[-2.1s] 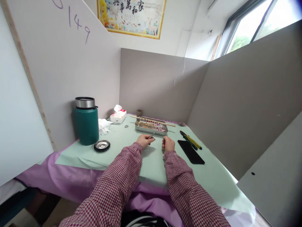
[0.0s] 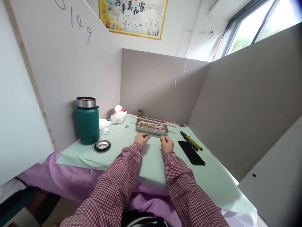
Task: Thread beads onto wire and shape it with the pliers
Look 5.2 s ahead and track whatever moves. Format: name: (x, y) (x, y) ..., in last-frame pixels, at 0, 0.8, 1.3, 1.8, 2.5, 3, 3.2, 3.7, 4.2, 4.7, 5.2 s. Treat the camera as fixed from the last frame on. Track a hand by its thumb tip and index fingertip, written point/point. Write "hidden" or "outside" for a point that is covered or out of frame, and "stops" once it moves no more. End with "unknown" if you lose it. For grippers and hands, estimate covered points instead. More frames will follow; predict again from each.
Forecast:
small black-handled pliers: (147, 135) (146, 135) (146, 134) (148, 134) (149, 135) (151, 137) stops
left hand: (150, 136)/(149, 139) (149, 136)/(148, 138) (149, 136)/(149, 138) (152, 136)/(152, 138) (153, 138)/(151, 140) (155, 140)/(154, 142) stops

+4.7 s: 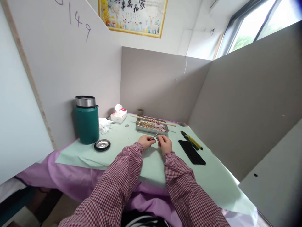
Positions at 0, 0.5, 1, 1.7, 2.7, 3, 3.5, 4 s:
small black-handled pliers: (153, 137) (153, 137) (153, 138) (154, 139) hidden hidden (146, 143) (146, 143)
left hand: (156, 141)/(155, 143) (155, 141)/(154, 143) (155, 141)/(154, 143) (155, 142)/(154, 144) (151, 138)/(148, 138) (151, 136)/(149, 132) (108, 109)/(87, 96) (99, 110)/(80, 103)
right hand: (159, 135)/(157, 139) (158, 136)/(157, 138) (159, 136)/(159, 136) (160, 136)/(161, 136) (163, 137)/(164, 137) stops

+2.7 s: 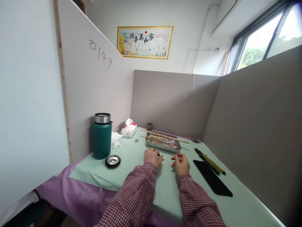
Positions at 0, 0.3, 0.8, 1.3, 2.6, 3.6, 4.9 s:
teal thermos with steel rim: (102, 137) (102, 137) (102, 137) (103, 136) (104, 135) (103, 132) (101, 161)
black and steel thermos lid: (113, 161) (113, 161) (113, 161) (113, 161) (113, 161) (120, 151) (125, 145)
left hand: (162, 156)/(159, 156) (162, 153)/(160, 149) (121, 125)/(105, 114) (113, 126)/(98, 119) (111, 126)/(99, 120) (108, 131)/(95, 121) (103, 167)/(101, 141)
right hand: (175, 155)/(176, 156) (175, 155)/(176, 156) (174, 156)/(176, 156) (175, 157)/(176, 156) (172, 159)/(178, 163) (119, 158)/(119, 147) (124, 152)/(122, 141)

